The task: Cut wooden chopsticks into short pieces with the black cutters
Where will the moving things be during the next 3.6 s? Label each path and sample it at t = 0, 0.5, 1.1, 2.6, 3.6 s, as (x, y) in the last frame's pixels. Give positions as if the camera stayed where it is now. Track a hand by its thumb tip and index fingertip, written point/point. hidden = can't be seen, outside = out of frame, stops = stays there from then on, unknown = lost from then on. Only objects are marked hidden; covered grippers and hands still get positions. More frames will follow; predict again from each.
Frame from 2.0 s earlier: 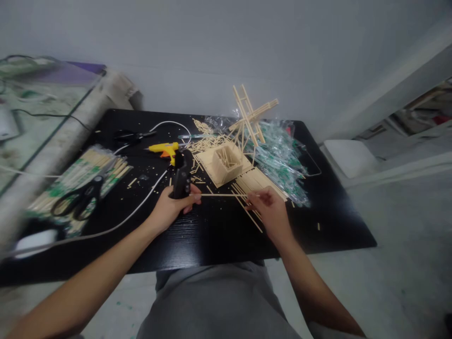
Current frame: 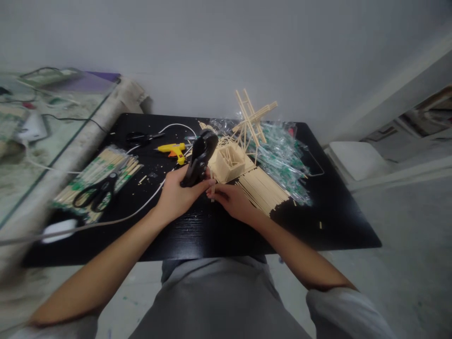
black cutters: (200, 158) (200, 159) (202, 162) (203, 166) (195, 184)
left hand: (215, 180)/(210, 179) (214, 182)/(210, 180) (213, 182)/(207, 180) (213, 184)/(208, 183) (179, 191)/(182, 170)

